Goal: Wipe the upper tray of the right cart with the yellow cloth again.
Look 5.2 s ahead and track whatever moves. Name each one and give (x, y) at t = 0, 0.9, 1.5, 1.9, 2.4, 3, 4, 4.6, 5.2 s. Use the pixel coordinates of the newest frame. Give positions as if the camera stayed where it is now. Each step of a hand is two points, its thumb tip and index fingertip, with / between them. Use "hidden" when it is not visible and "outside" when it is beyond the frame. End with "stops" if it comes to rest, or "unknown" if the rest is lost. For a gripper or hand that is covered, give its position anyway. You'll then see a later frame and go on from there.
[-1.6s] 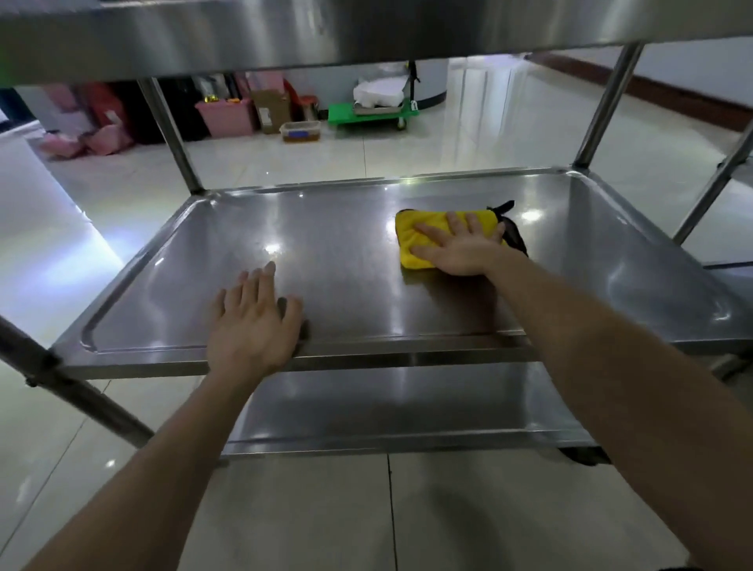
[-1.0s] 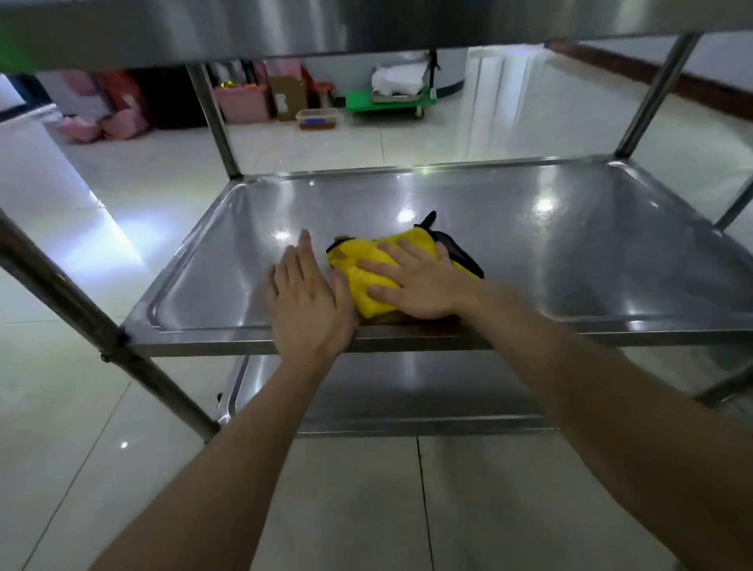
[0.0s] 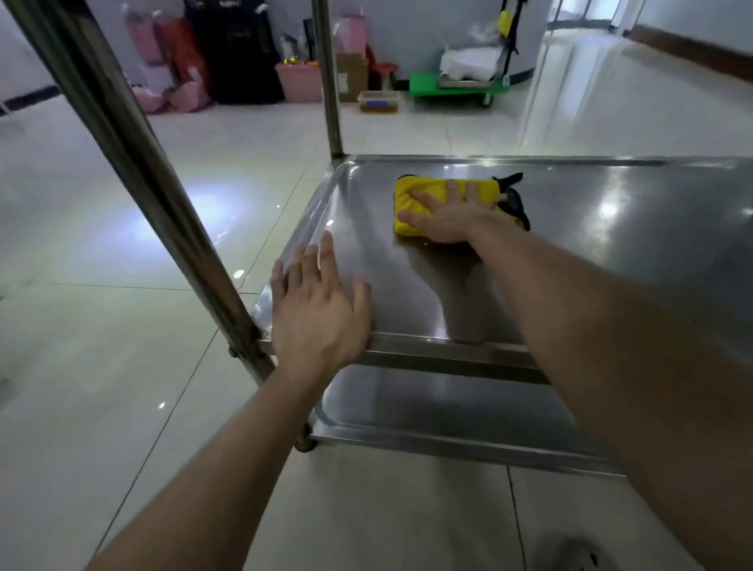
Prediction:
yellow cleaning cloth with black trim: (454, 207) (432, 303) (360, 216) (362, 329) (397, 384) (336, 566) (405, 418) (377, 388) (375, 411)
left hand: (357, 275)/(322, 233) (218, 288)/(213, 287) (228, 282)/(224, 292) (233, 280)/(231, 292) (349, 488)/(344, 420) (355, 505)/(337, 498) (338, 443)/(324, 446) (298, 387)/(295, 411) (300, 390)/(299, 410)
right hand: (399, 216)/(417, 190) (379, 328)/(372, 287) (303, 230)/(321, 203) (320, 370)/(309, 313) (344, 391)/(357, 346) (341, 520)/(356, 427) (416, 427)/(429, 389) (345, 401)/(348, 371) (344, 432)/(345, 402)

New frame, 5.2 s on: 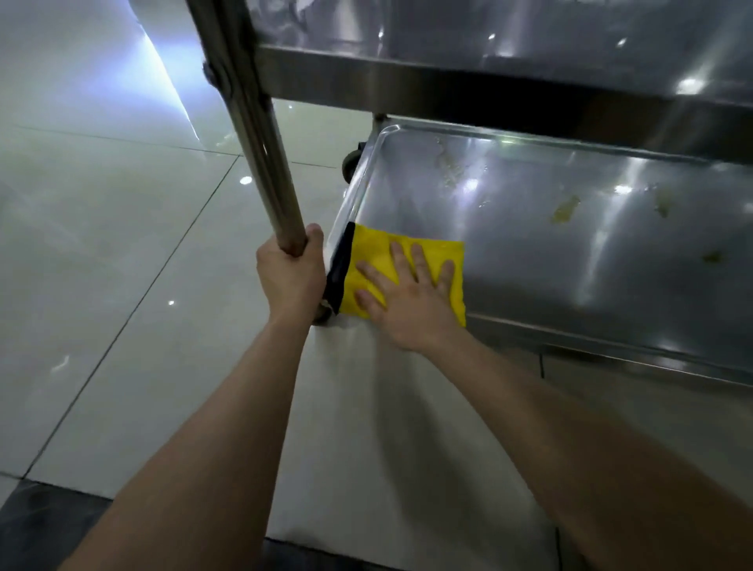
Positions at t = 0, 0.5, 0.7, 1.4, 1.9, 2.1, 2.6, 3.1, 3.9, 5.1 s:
yellow cleaning cloth with black trim: (400, 274) (446, 236) (404, 216) (422, 243) (526, 279) (524, 278) (535, 257) (620, 259) (532, 300) (746, 331)
left hand: (311, 224)/(308, 255) (311, 230)/(306, 257) (310, 228)/(308, 254) (306, 229)/(305, 244) (360, 284)/(324, 257) (428, 296)/(420, 274) (453, 297)/(421, 275) (442, 290)/(430, 283) (439, 302)/(421, 292) (669, 317)/(632, 313)
right hand: (361, 292)/(363, 262) (403, 239)/(418, 210) (361, 226)/(372, 199) (378, 248)/(389, 219) (474, 279)/(489, 244) (476, 282)/(491, 248) (486, 258)/(498, 227) (576, 259)/(590, 233) (481, 310)/(487, 272) (697, 335)/(699, 293)

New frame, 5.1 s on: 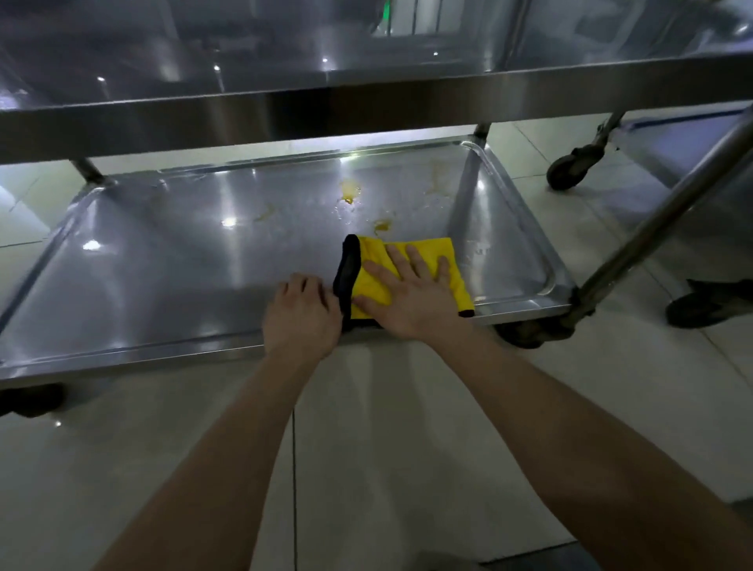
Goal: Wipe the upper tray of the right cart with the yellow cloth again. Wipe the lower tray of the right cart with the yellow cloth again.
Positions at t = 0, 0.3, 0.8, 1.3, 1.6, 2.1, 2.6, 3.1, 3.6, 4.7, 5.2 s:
yellow cleaning cloth with black trim: (402, 279) (502, 257) (355, 246) (496, 241) (389, 248) (492, 263) (432, 267) (289, 265) (304, 320) hidden hidden
left hand: (322, 289)/(314, 293) (318, 295)/(311, 293) (318, 298)/(308, 290) (324, 299)/(318, 291) (319, 298)/(315, 283) (322, 307)/(318, 284) (244, 315)/(242, 303) (241, 317)/(241, 299) (187, 366)/(200, 329) unknown
right hand: (358, 297)/(369, 258) (458, 265)/(473, 234) (311, 264)/(318, 233) (446, 241)/(460, 215) (354, 263)/(361, 230) (457, 292)/(466, 251) (387, 287)/(402, 243) (254, 297)/(254, 259) (301, 342)/(291, 321) unknown

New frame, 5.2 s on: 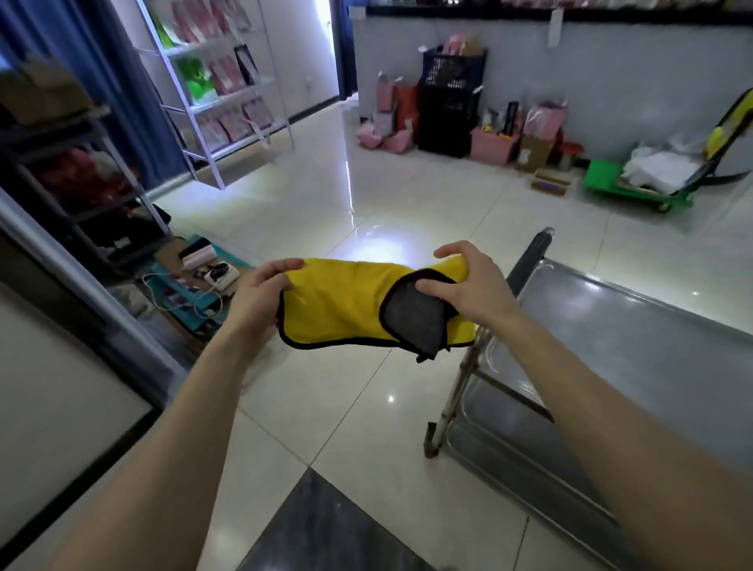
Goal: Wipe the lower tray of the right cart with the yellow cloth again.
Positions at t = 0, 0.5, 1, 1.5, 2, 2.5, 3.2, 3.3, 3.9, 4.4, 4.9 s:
yellow cleaning cloth with black trim: (376, 306) (399, 218) (427, 185) (463, 180) (610, 84) (698, 105) outside outside outside outside outside
left hand: (291, 286)/(306, 265) (371, 215)/(377, 221) (420, 150)/(425, 157) (447, 157)/(444, 162) (563, 88)/(573, 84) (679, 80)/(685, 81) outside outside outside outside outside
right hand: (420, 279)/(433, 260) (379, 165)/(378, 164) (473, 157)/(454, 190) (506, 189)/(509, 188) (636, 101)/(644, 88) (746, 122)/(742, 115) outside outside outside outside outside

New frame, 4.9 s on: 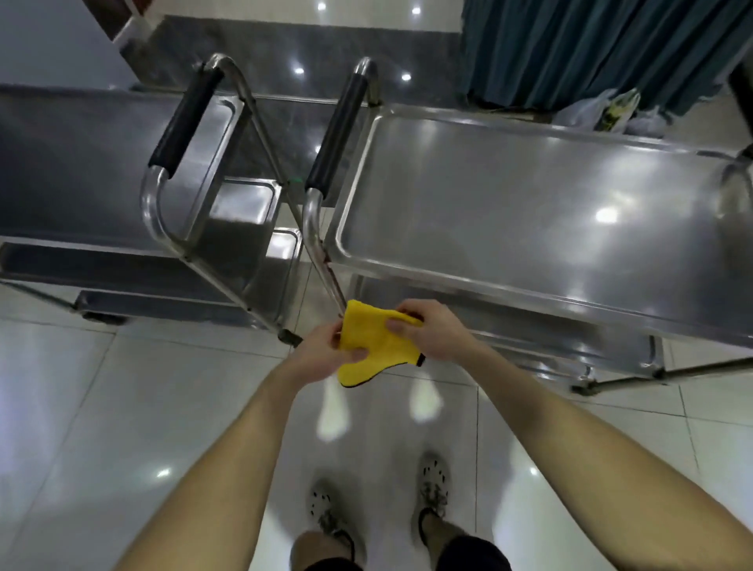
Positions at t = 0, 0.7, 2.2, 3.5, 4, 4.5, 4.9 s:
yellow cleaning cloth with black trim: (376, 341) (374, 372) (405, 334) (388, 323) (442, 323) (390, 283) (404, 332)
left hand: (368, 354)/(363, 330) (348, 349)/(342, 331) (360, 323)/(350, 317) (360, 316)/(359, 326) stops
right hand: (388, 320)/(394, 325) (401, 362)/(409, 355) (392, 333)/(401, 317) (371, 328)/(377, 312) (422, 320)/(435, 305) (370, 287)/(379, 272) (389, 338)/(394, 320)

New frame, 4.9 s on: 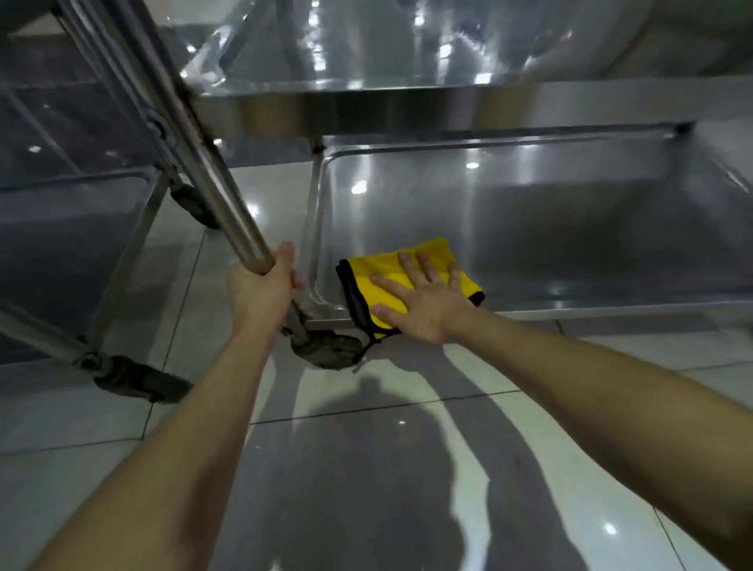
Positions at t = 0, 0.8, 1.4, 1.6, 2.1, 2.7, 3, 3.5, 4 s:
yellow cleaning cloth with black trim: (407, 286) (502, 264) (443, 193) (457, 235) (614, 288) (609, 208) (544, 210) (575, 283) (574, 284)
left hand: (287, 243)/(294, 271) (438, 328)/(406, 253) (437, 325)/(413, 250) (435, 329)/(408, 255) (498, 325)/(459, 241) (525, 322)/(499, 260) (528, 322)/(500, 256) (531, 321)/(509, 257) (532, 322)/(508, 267)
right hand: (376, 305)/(376, 271) (466, 270)/(471, 239) (408, 200)/(416, 179) (425, 249)/(426, 220) (572, 285)/(585, 259) (568, 204)/(586, 187) (508, 213)/(515, 191) (540, 289)/(541, 259) (538, 285)/(538, 259)

